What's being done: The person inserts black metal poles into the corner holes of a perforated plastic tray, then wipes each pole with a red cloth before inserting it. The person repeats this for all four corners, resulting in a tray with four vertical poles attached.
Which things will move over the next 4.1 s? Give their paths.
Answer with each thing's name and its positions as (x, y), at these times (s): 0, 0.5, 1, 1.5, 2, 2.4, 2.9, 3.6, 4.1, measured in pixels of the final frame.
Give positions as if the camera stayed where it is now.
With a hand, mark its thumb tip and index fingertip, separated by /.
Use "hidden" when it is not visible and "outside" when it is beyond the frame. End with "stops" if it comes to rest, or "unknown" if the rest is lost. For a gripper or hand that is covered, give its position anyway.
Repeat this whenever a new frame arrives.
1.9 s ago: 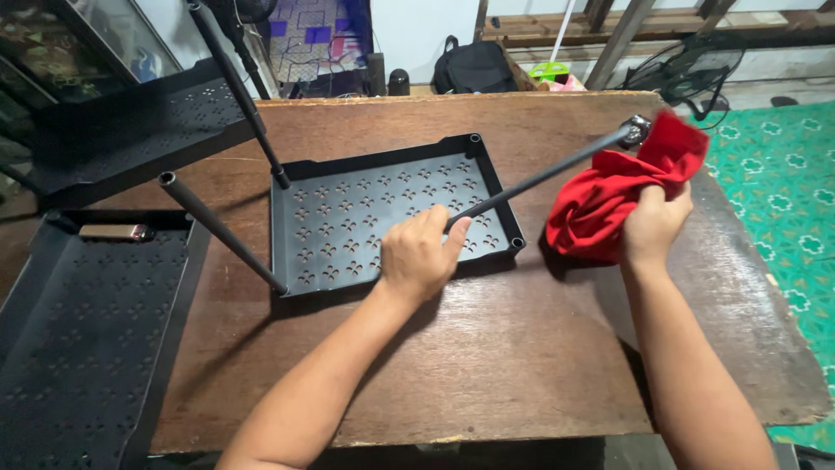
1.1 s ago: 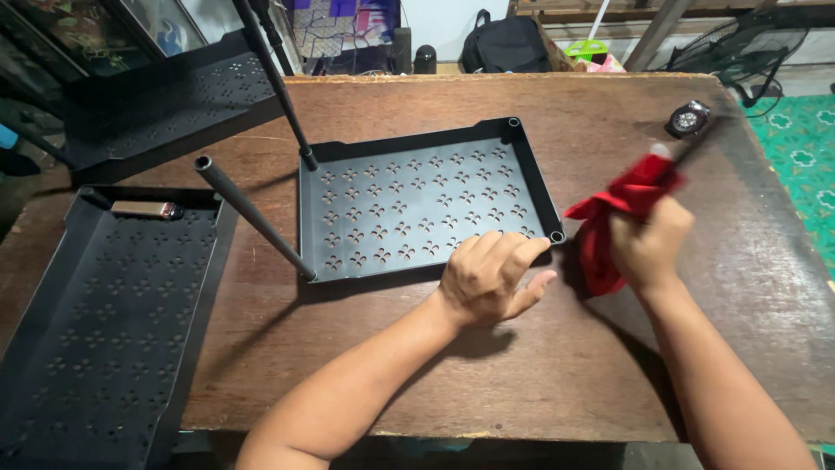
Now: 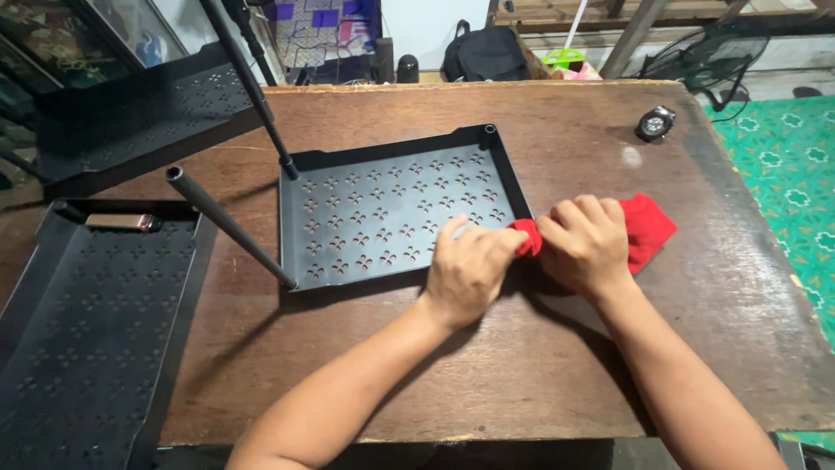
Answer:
red cloth: (629, 231) (656, 222) (657, 232) (645, 235) stops
black metal pole: (538, 238) (522, 195) (458, 180) (487, 200) (587, 162) (648, 168) (630, 183) (583, 178) (579, 183)
left hand: (508, 249)/(521, 231) (458, 191)/(467, 173) (396, 172)/(405, 158) (441, 192)/(455, 172) (543, 278)/(543, 239) (522, 259)/(518, 243) (524, 262)/(518, 241) (512, 260)/(510, 252) (521, 261)/(497, 267)
right hand: (542, 228)/(540, 223) (587, 210)/(592, 202) (595, 211)/(613, 181) (540, 228)/(536, 193) (596, 194)/(597, 172) (588, 206)/(572, 200) (556, 217)/(553, 219) (534, 207)/(538, 201) (567, 194)/(551, 213)

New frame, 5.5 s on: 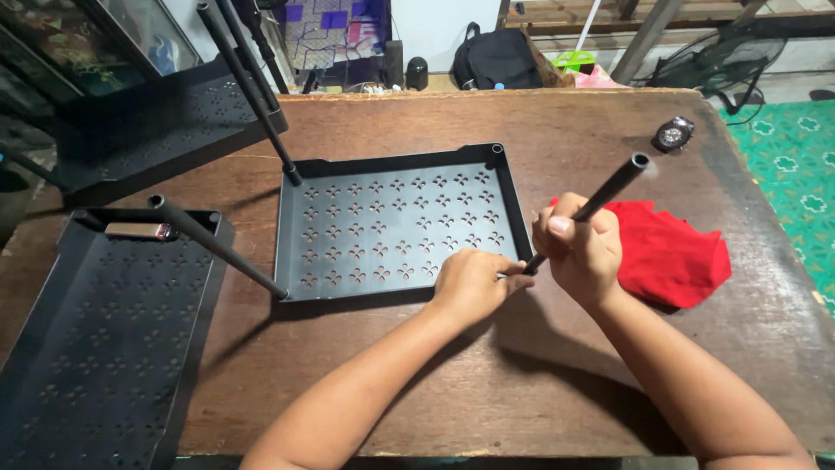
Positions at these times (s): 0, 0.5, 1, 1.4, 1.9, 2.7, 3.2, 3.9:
red cloth: (656, 253) (656, 253) (656, 253) (656, 253) (656, 253) (656, 253) (656, 253) (636, 254)
black metal pole: (587, 211) (583, 203) (586, 211) (586, 216) (586, 205) (589, 212) (585, 207) (556, 206)
left hand: (533, 284)/(523, 268) (533, 283)/(524, 273) (533, 285)/(524, 277) (532, 282)/(518, 277) (534, 282)/(511, 283) (509, 283)/(518, 277) (510, 284)/(517, 285) (514, 294)/(513, 276)
right hand: (560, 223)/(569, 240) (557, 217)/(564, 229) (550, 220)/(559, 238) (551, 232)/(562, 248) (549, 222)/(558, 233) (541, 226)/(552, 252) (544, 229)/(555, 250) (607, 266)/(625, 235)

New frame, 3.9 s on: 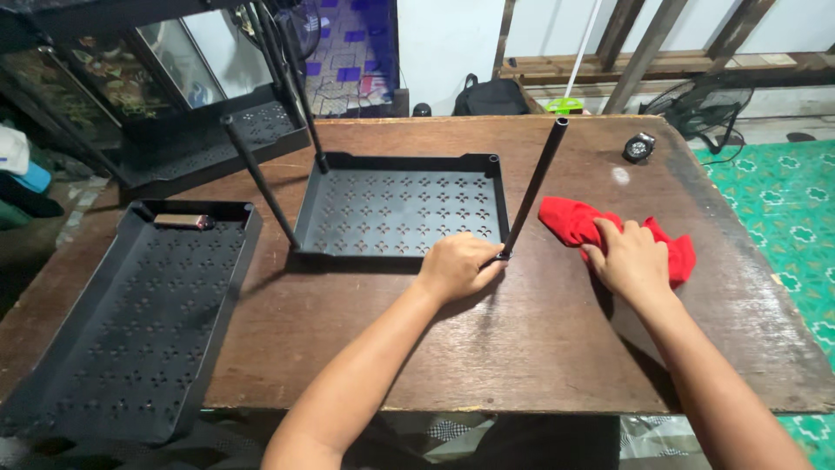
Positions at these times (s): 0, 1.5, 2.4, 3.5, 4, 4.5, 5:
black perforated plastic tray with poles: (403, 209) (401, 209) (401, 204) (421, 192) (426, 195) (429, 196) (437, 202)
red cloth: (611, 238) (504, 247) (503, 242) (555, 216) (532, 228) (475, 286) (476, 274)
black metal pole: (535, 187) (538, 193) (535, 188) (458, 210) (426, 215) (268, 133) (268, 133)
left hand: (503, 264)/(502, 250) (491, 268)/(483, 266) (490, 267)/(479, 263) (474, 268)/(454, 269) (447, 289)/(435, 272) (324, 242)/(301, 209) (236, 290)/(229, 270)
right hand: (586, 247)/(600, 220) (491, 245)/(490, 229) (492, 242)/(491, 230) (567, 197)/(580, 186) (539, 233)/(527, 217) (495, 290)/(474, 277) (466, 281)/(440, 264)

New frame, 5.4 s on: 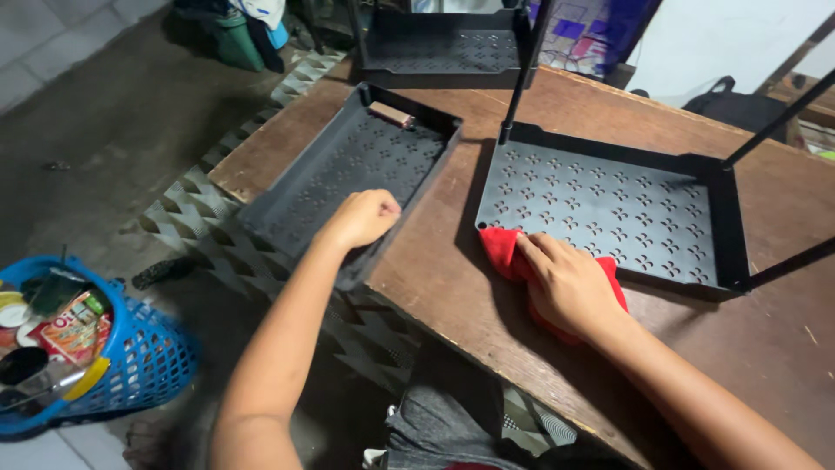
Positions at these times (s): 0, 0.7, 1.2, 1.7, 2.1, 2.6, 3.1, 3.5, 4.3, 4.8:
red cloth: (541, 274) (535, 255) (631, 249) (623, 265) (653, 252) (676, 234) (633, 241) (674, 224) (688, 224) (697, 190)
black metal pole: hidden (423, 198) (562, 145) (670, 204) (659, 216) (645, 220) (667, 219) (771, 209) (631, 218) (630, 179)
left hand: (392, 213)/(392, 212) (409, 202)/(406, 199) (525, 189)/(526, 167) (612, 232)/(613, 201) (614, 241)/(606, 227) (599, 234)/(591, 231) (610, 236)/(607, 221) (614, 235)/(611, 186) (610, 231)/(605, 216) (579, 198)/(572, 188)
right hand: (536, 276)/(520, 239) (550, 249)/(536, 215) (666, 203)/(664, 172) (644, 198)/(626, 204) (706, 187)/(681, 200) (747, 178)/(715, 183) (675, 205)/(648, 208) (689, 191)/(681, 188) (643, 225)/(647, 205) (661, 203)/(682, 186)

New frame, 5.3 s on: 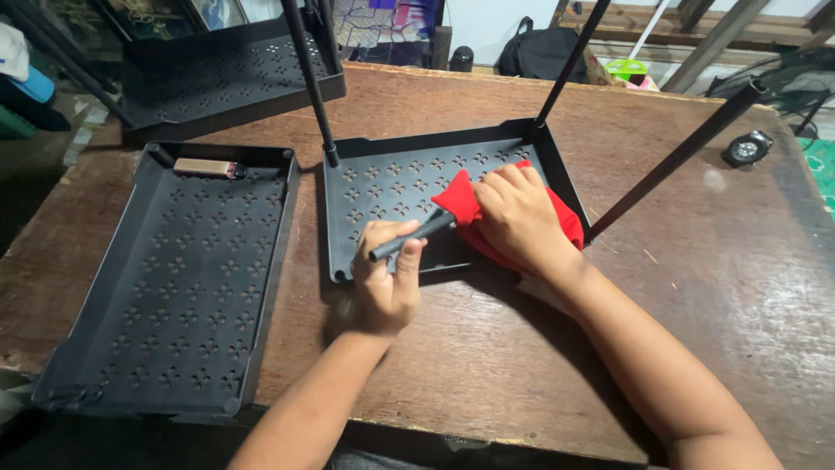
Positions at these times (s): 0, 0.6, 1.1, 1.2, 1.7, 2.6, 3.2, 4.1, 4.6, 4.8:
red cloth: (502, 215) (495, 218) (498, 206) (499, 208) (503, 203) (495, 214) (492, 235) (525, 201) (568, 221) (574, 210)
black metal pole: (446, 219) (409, 217) (445, 256) (441, 202) (433, 224) (422, 125) (383, 199) (459, 230) (455, 244) (425, 211)
left hand: (414, 241)/(411, 227) (359, 244)/(354, 224) (390, 254)/(377, 211) (393, 251)/(380, 212) (396, 248)/(384, 216) (396, 245)/(381, 211) (356, 231)/(334, 198) (400, 246)/(394, 253) (424, 238)/(422, 247) (338, 218)/(354, 212)
right hand: (481, 207)/(475, 192) (484, 205)/(488, 183) (493, 189)/(490, 168) (494, 190)/(490, 166) (502, 182)/(498, 161) (480, 197)/(501, 191) (465, 238)/(487, 223) (497, 224)/(509, 209) (463, 241)/(471, 231) (478, 220)/(490, 207)

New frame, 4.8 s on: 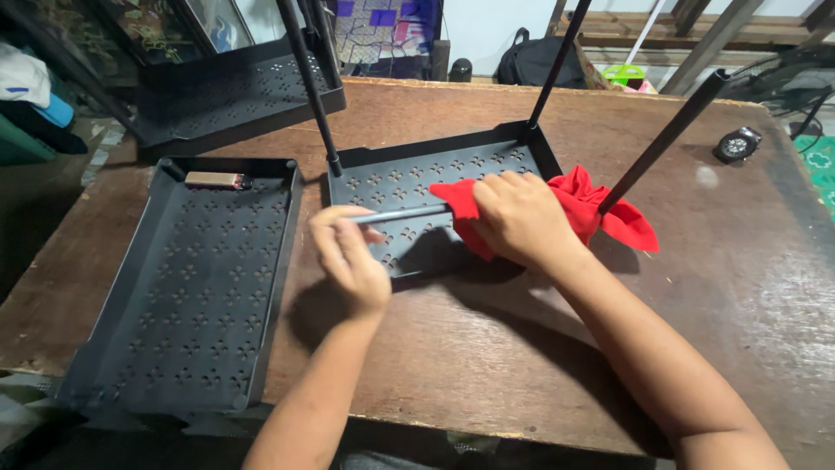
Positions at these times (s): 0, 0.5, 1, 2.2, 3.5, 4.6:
black perforated plastic tray with poles: (441, 200) (441, 200) (441, 200) (441, 200) (459, 204) (455, 205)
red cloth: (568, 209) (571, 237) (590, 224) (677, 277) stops
black metal pole: (424, 211) (376, 206) (416, 227) (350, 231) (358, 193) (349, 213)
left hand: (342, 220)/(357, 214) (262, 221)/(281, 208) (338, 223)/(354, 214) (227, 250)/(257, 223) (353, 285)/(342, 272) (351, 295)/(346, 274)
right hand: (475, 220)/(486, 206) (613, 287)/(630, 269) (575, 268)/(618, 236) (428, 237)/(418, 212) (370, 136)/(353, 139) (362, 203)/(346, 224)

